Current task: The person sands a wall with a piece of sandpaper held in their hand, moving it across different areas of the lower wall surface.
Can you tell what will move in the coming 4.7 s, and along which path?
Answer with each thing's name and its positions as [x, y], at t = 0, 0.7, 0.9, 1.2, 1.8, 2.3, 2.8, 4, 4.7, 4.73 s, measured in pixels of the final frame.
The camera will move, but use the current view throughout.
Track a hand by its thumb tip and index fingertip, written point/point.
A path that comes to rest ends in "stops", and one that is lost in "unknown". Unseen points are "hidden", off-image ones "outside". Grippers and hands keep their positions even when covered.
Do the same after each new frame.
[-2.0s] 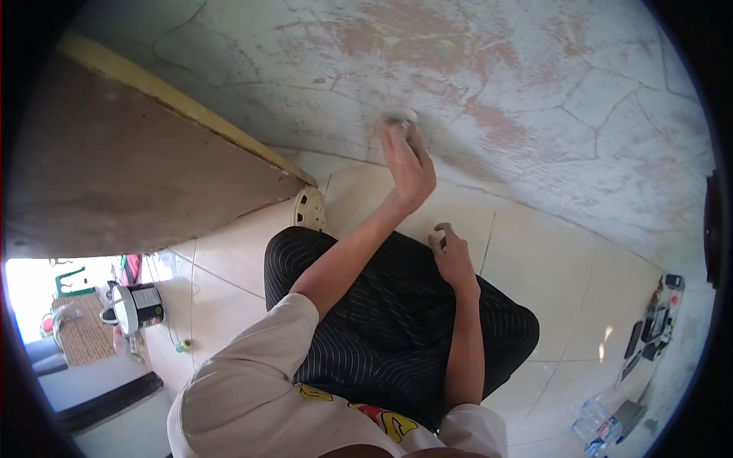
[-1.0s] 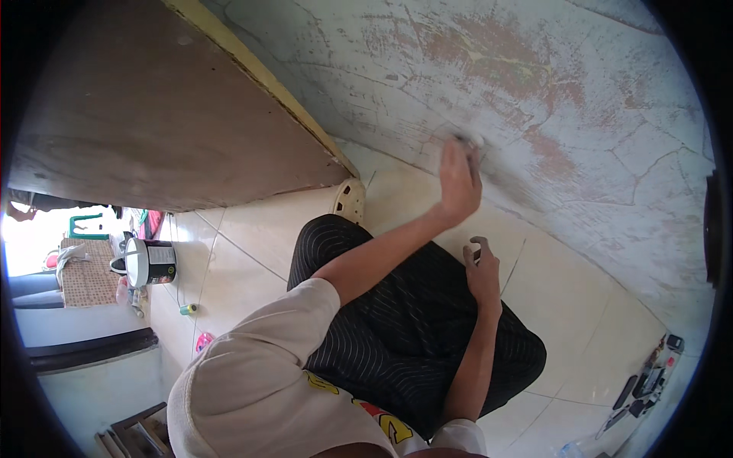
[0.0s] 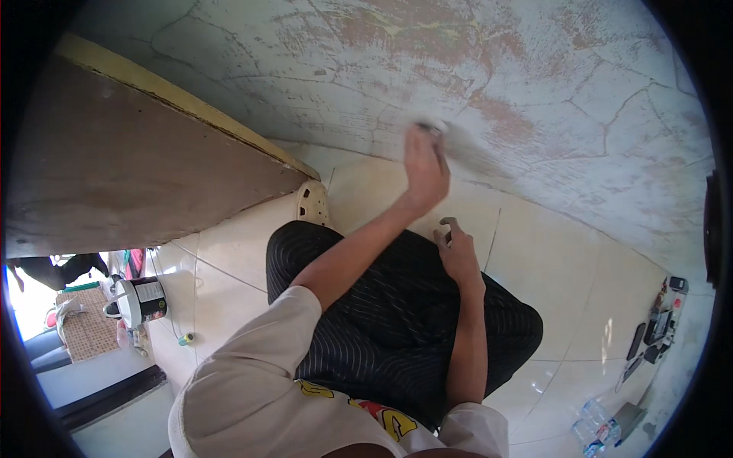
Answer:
reddish-brown sandpaper: [432, 129] [413, 114] [430, 123] [429, 119] [427, 117] [408, 120] [425, 124] [386, 121] [396, 124] [397, 124]
left hand: [438, 137]/[428, 125] [428, 126]/[420, 119] [433, 133]/[428, 128] [435, 132]/[431, 127] [436, 132]/[432, 125] [415, 128]/[410, 120] [430, 132]/[425, 124] [405, 123]/[397, 119] [409, 125]/[402, 124] [409, 125]/[403, 125]

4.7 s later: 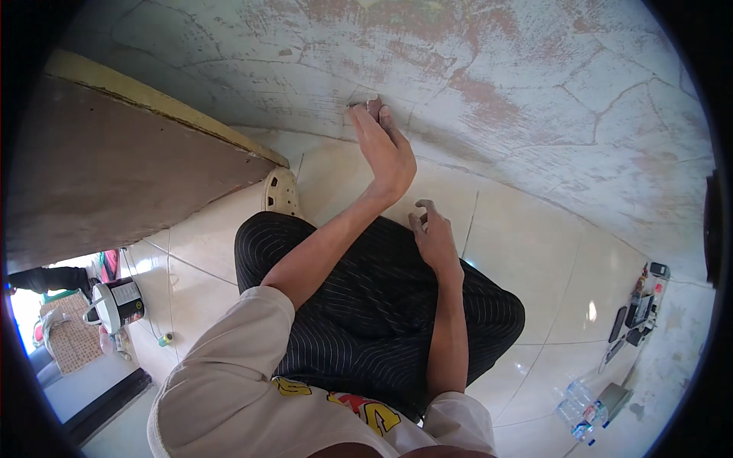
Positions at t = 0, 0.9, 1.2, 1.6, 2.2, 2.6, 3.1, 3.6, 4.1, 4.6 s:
reddish-brown sandpaper: [372, 108] [382, 112] [382, 112] [401, 113] [409, 112] [363, 96] [353, 96] [345, 97] [376, 105] [415, 123]
left hand: [386, 109]/[378, 108] [385, 100]/[392, 111] [392, 104]/[394, 111] [410, 109]/[407, 109] [416, 109]/[408, 107] [380, 94]/[376, 93] [366, 92]/[364, 91] [355, 87]/[355, 86] [386, 100]/[386, 100] [418, 116]/[416, 119]

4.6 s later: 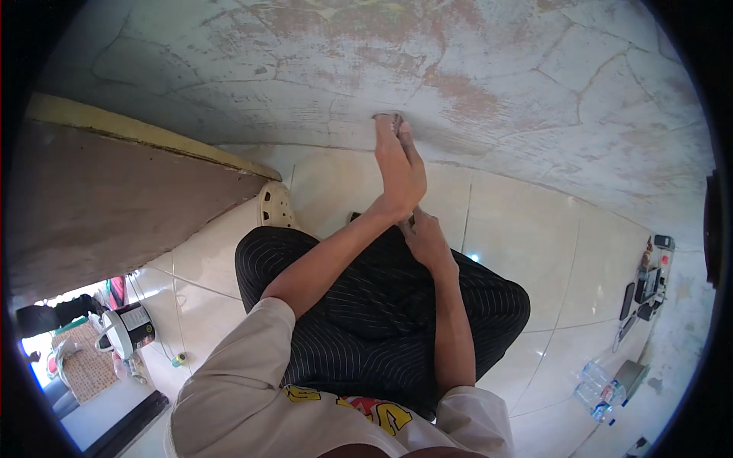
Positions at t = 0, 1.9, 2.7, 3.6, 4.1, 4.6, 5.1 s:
reddish-brown sandpaper: [396, 123] [335, 109] [339, 104] [332, 104] [333, 103] [331, 103] [347, 122]
left hand: [398, 115]/[397, 118] [317, 92]/[308, 94] [337, 88]/[320, 88] [327, 88]/[314, 89] [330, 88]/[315, 89] [328, 94]/[312, 87] [351, 128]/[339, 108]
right hand: [402, 215]/[407, 202] [386, 202]/[395, 194] [387, 204]/[395, 194] [385, 205]/[393, 196] [388, 209]/[392, 201] [381, 206]/[390, 196] [390, 217]/[395, 210]

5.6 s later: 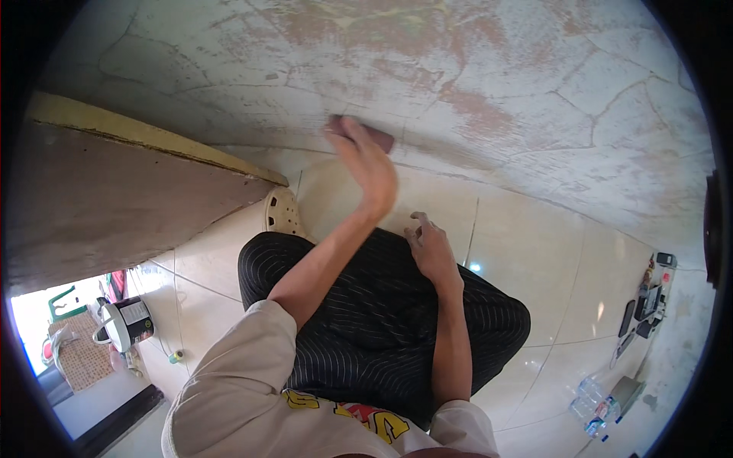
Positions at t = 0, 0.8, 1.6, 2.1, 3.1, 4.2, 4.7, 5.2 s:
reddish-brown sandpaper: [364, 134] [449, 180] [374, 133] [361, 132] [328, 119] [347, 121] [320, 114] [338, 115]
left hand: [350, 121]/[333, 120] [450, 161]/[452, 164] [353, 114]/[338, 117] [340, 113]/[338, 113] [312, 110]/[311, 107] [324, 103]/[329, 101] [307, 102]/[303, 104] [312, 102]/[303, 104]
right hand: [409, 229]/[416, 217] [457, 223]/[460, 214] [432, 218]/[438, 212] [428, 225]/[434, 216] [426, 219]/[432, 209] [427, 217]/[432, 206] [423, 223]/[430, 213] [420, 225]/[424, 216]

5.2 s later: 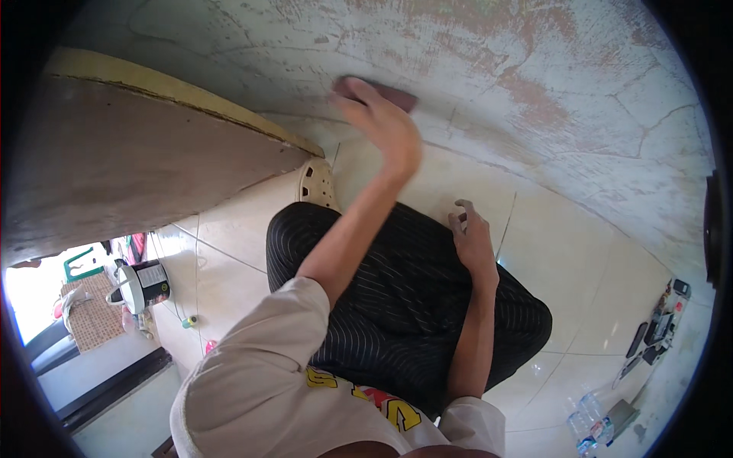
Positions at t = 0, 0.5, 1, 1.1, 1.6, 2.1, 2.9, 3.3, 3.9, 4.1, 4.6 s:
reddish-brown sandpaper: [379, 94] [413, 105] [390, 99] [395, 103] [384, 98] [344, 88] [367, 95] [449, 160] [465, 198] [473, 209] [472, 196]
left hand: [353, 78]/[342, 80] [392, 85]/[365, 85] [355, 77]/[358, 74] [370, 82]/[351, 74] [357, 84]/[344, 81] [323, 77]/[326, 75] [330, 82]/[329, 77] [439, 135]/[439, 132] [477, 175]/[473, 160] [491, 185]/[491, 182] [477, 180]/[473, 163]
right hand: [452, 214]/[457, 205] [449, 207]/[455, 194] [455, 206]/[461, 194] [449, 207]/[454, 196] [454, 205]/[460, 193] [457, 210]/[462, 200] [451, 207]/[456, 197] [461, 202]/[465, 195] [486, 186]/[471, 182] [495, 189]/[473, 185] [478, 188]/[479, 172]

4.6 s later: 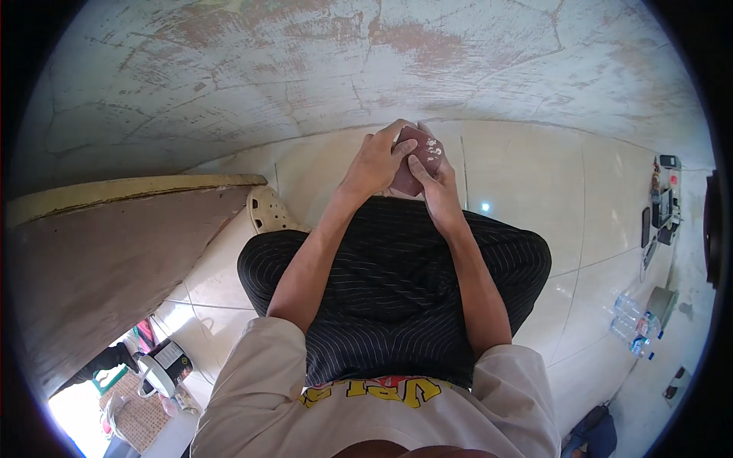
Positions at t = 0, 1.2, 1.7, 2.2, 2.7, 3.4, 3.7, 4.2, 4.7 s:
reddish-brown sandpaper: [417, 158] [404, 113] [432, 120] [399, 122] [420, 124] [412, 120] [375, 122] [407, 120] [428, 122]
left hand: [415, 141]/[406, 126] [353, 119]/[346, 118] [361, 116]/[351, 118] [361, 118]/[349, 120] [361, 116]/[351, 118] [366, 119]/[352, 126] [354, 118]/[340, 124] stops
right hand: [417, 148]/[414, 132] [390, 129]/[393, 107] [423, 114]/[423, 110] [391, 121]/[392, 116] [413, 120]/[413, 119] [402, 117]/[403, 119] [372, 134]/[373, 117] [392, 123]/[397, 115] [415, 127]/[423, 115]

